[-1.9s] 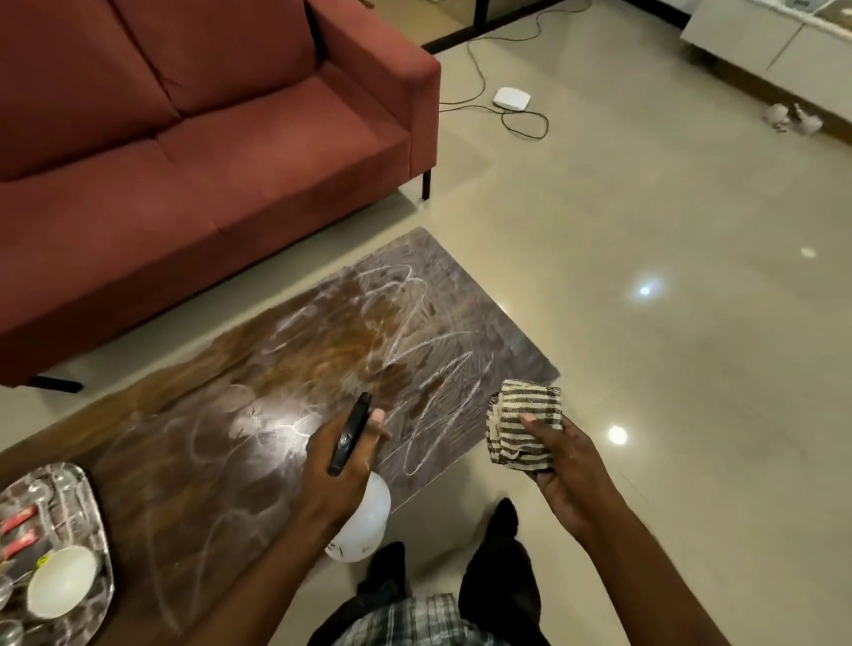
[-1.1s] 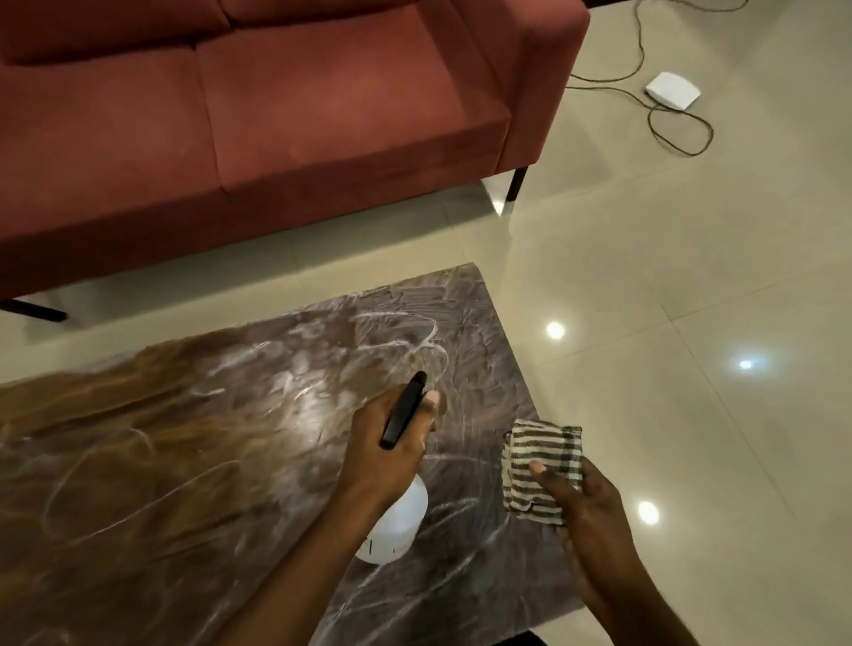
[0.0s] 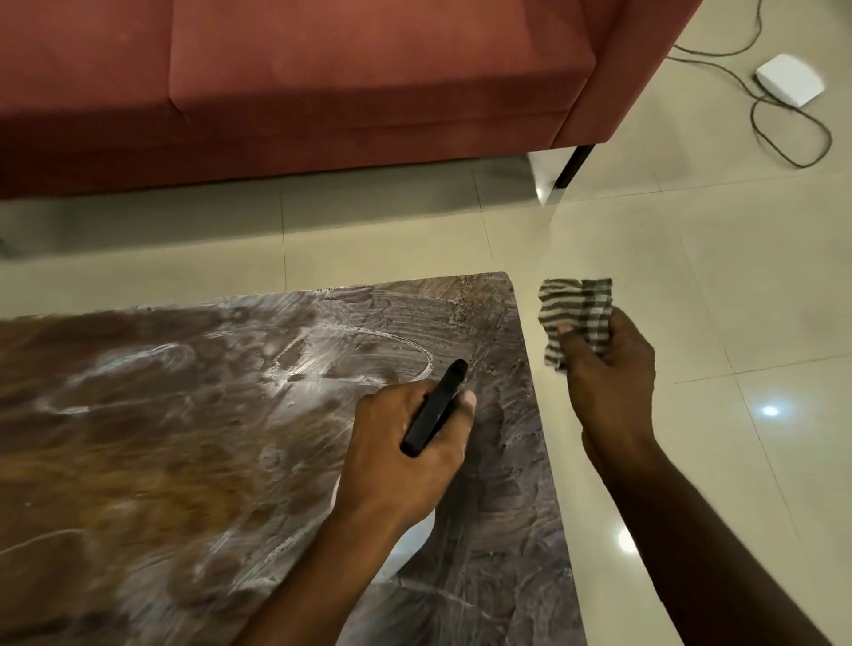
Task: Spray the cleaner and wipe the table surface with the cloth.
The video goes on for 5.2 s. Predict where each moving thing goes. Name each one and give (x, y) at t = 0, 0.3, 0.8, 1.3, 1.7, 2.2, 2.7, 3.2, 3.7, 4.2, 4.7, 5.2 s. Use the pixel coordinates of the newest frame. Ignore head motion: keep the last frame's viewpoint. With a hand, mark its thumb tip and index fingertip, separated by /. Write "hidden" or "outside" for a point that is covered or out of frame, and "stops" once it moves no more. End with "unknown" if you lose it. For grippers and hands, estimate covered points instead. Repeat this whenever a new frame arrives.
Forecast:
white spray bottle with black trigger head: (411, 450) (388, 460) (363, 490) (391, 547) (412, 586) (402, 604) (377, 625) outside outside outside outside outside
striped checkered cloth: (575, 320) (489, 277) (446, 298) (496, 322) (499, 322) (520, 420) (475, 498) (501, 418) (502, 432) (512, 580) (433, 566) (508, 570)
left hand: (472, 392)/(443, 439) (449, 403)/(442, 425) (423, 429)/(427, 463) (450, 490)/(421, 541) (480, 531)/(447, 570) (473, 542)/(452, 572) (450, 549)/(426, 594) outside outside outside outside outside
right hand: (569, 325)/(571, 302) (496, 306)/(485, 257) (452, 327)/(425, 283) (517, 345)/(482, 310) (513, 340)/(487, 309) (553, 444)/(513, 407) (508, 512)/(459, 473) (519, 438)/(487, 404) (519, 459)/(487, 418) (544, 617)/(496, 568) (465, 639)/(422, 573) (528, 618)/(490, 550)

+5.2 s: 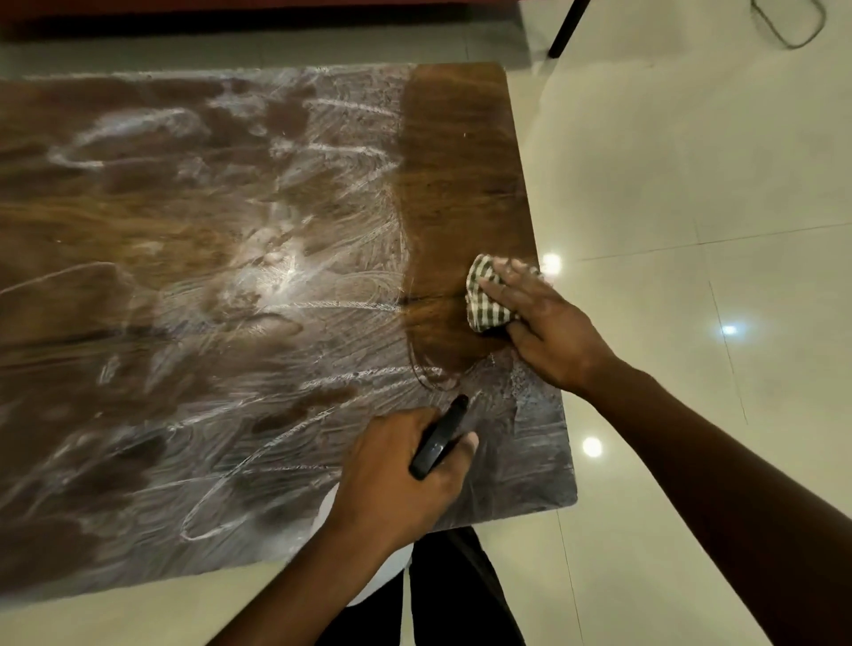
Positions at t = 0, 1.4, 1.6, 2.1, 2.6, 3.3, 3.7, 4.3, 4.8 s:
white spray bottle with black trigger head: (419, 470) (441, 598) (436, 596) (388, 607) (327, 634) (262, 584) (239, 541) (221, 472) (268, 426)
striped checkered cloth: (495, 292) (548, 497) (533, 439) (532, 424) (497, 421) (478, 360) (332, 553) (335, 419) (360, 297)
left hand: (475, 428)/(431, 462) (502, 541)/(475, 569) (491, 533)/(477, 569) (444, 541)/(416, 590) (392, 565)/(364, 604) (339, 499)/(324, 527) (313, 460)/(305, 501) (293, 390)/(280, 447) (336, 341)/(324, 399)
right hand: (511, 323)/(480, 281) (575, 518)/(536, 484) (543, 463)/(526, 414) (530, 446)/(520, 397) (504, 439)/(486, 392) (464, 381)/(462, 334) (345, 548)/(316, 523) (327, 472)/(306, 437) (358, 330)/(352, 275)

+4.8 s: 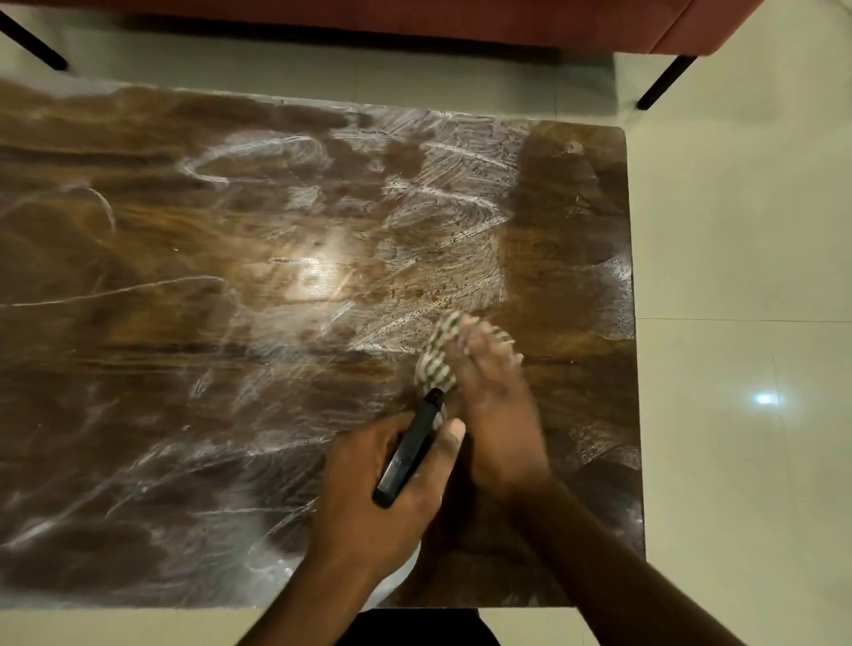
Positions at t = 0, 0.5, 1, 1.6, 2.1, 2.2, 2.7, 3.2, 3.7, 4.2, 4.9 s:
white spray bottle with black trigger head: (383, 498) (399, 444) (394, 379) (379, 302) (403, 261) (410, 255) (417, 247) (330, 262) (279, 251) (224, 261) (181, 407)
striped checkered cloth: (459, 354) (536, 272) (549, 247) (503, 232) (415, 243) (481, 214) (414, 187) (479, 229) (492, 140) (416, 118) (412, 186)
left hand: (466, 423)/(433, 472) (477, 365)/(445, 424) (473, 303)/(443, 365) (446, 229)/(418, 291) (471, 190)/(454, 238) (473, 184)/(440, 246) (481, 182)/(458, 229) (390, 190)/(384, 229) (341, 180)/(332, 223) (292, 193)/(278, 236) (256, 340)/(239, 386)
right hand: (452, 388)/(454, 331) (517, 295)/(521, 253) (553, 268)/(545, 226) (508, 253)/(487, 221) (452, 277)/(419, 237) (493, 237)/(471, 200) (439, 200)/(415, 165) (481, 253)/(474, 209) (478, 152)/(484, 118) (416, 140)/(416, 94) (399, 215)/(396, 169)

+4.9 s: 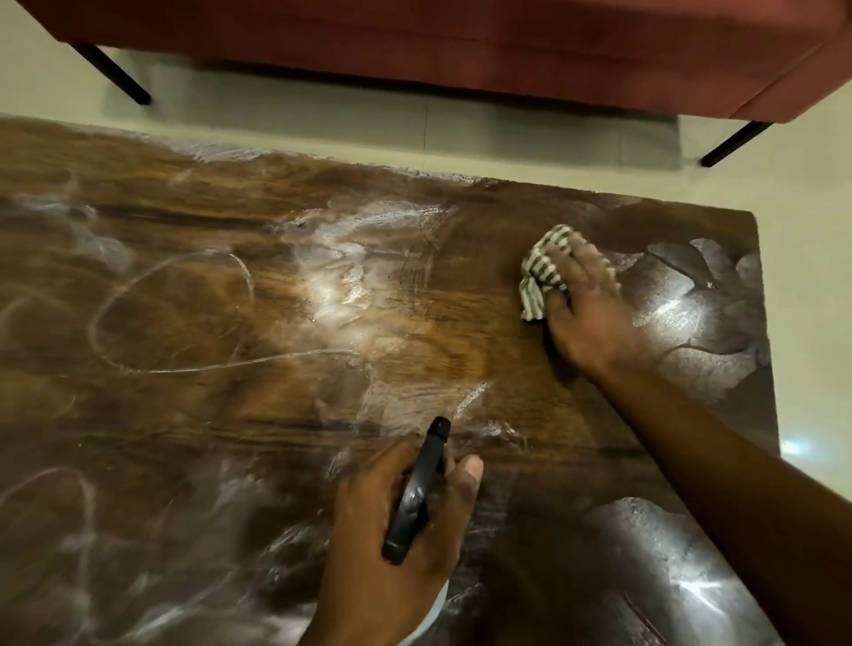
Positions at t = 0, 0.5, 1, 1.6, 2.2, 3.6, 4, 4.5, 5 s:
white spray bottle with black trigger head: (399, 538) outside outside outside outside outside outside (239, 564) (235, 445)
striped checkered cloth: (556, 269) (573, 362) (604, 440) (565, 518) outside outside (467, 412) (504, 309) (440, 298)
left hand: (478, 467)/(446, 509) (486, 619)/outside outside outside outside outside (336, 608)/(320, 622) (340, 489)/(324, 504) (329, 366)/(310, 399)
right hand: (541, 297)/(538, 249) (569, 382)/(570, 335) (593, 470)/(588, 415) (546, 555)/(547, 491) outside/(492, 621) outside/(327, 602) (433, 455)/(440, 397) (496, 331)/(503, 282) (453, 311)/(445, 266)

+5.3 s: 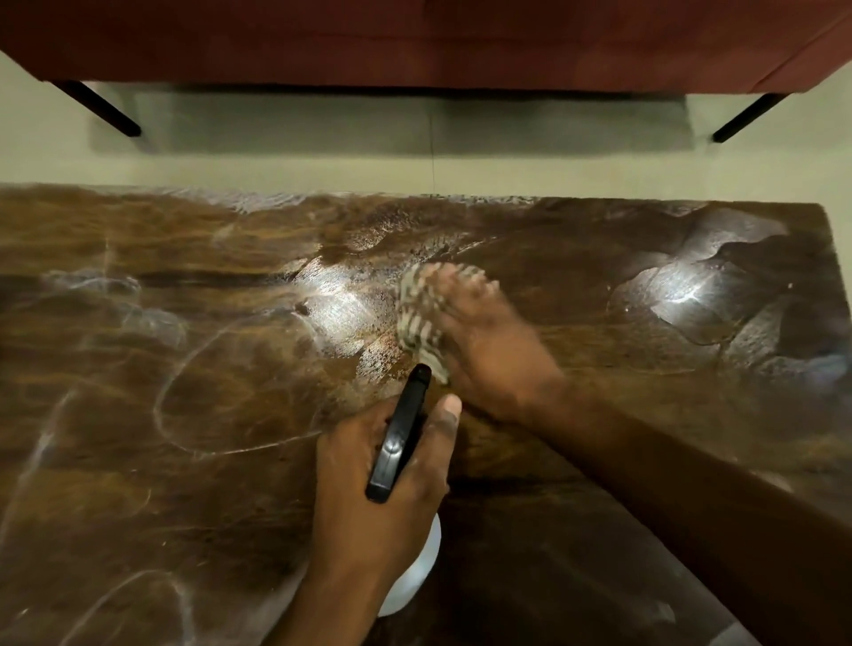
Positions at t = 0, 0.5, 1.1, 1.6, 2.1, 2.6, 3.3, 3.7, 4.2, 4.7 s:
white spray bottle with black trigger head: (379, 491) (355, 437) (310, 468) outside outside (171, 553) (78, 473) (49, 469) outside outside
striped checkered cloth: (433, 316) (516, 210) (477, 260) (463, 337) (426, 309) (376, 274) (352, 208) (262, 220) (189, 209) (313, 282)
left hand: (454, 404)/(436, 461) (427, 351)/(416, 389) (385, 384)/(376, 412) (366, 561)/(352, 603) (306, 583)/(293, 639) (246, 451)/(218, 515) (159, 378)/(144, 437) (126, 373)/(116, 416) (47, 393)/(33, 441) (88, 474)/(61, 540)
right hand: (435, 344)/(412, 291) (486, 239)/(489, 184) (460, 304)/(454, 245) (458, 370)/(456, 309) (428, 333)/(420, 283) (379, 298)/(363, 251) (337, 238)/(346, 173) (272, 242)/(260, 183) (197, 235)/(177, 175) (314, 318)/(317, 265)

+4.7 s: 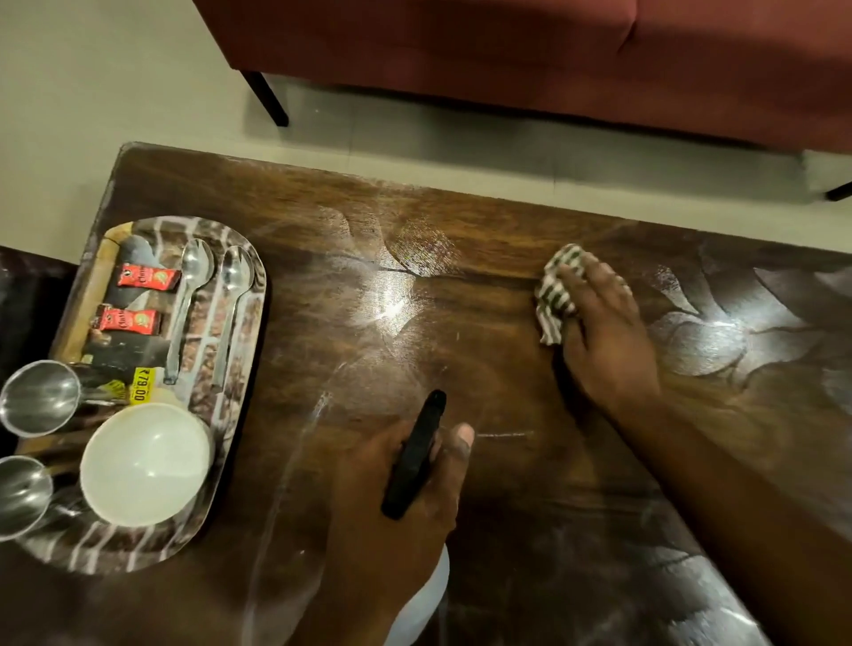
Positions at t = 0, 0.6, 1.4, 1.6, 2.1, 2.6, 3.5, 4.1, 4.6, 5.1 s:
white spray bottle with black trigger head: (394, 510) outside outside outside outside outside outside outside outside outside
striped checkered cloth: (568, 290) (575, 375) outside (639, 615) outside outside outside (481, 548) outside (322, 553)
left hand: (471, 438)/(447, 492) (511, 582)/(472, 643) outside outside outside outside outside outside outside outside
right hand: (570, 323)/(568, 275) (547, 415)/(550, 358) outside outside/(648, 587) outside outside outside/(563, 626) (484, 585)/(470, 515) outside (322, 595)/(303, 524)

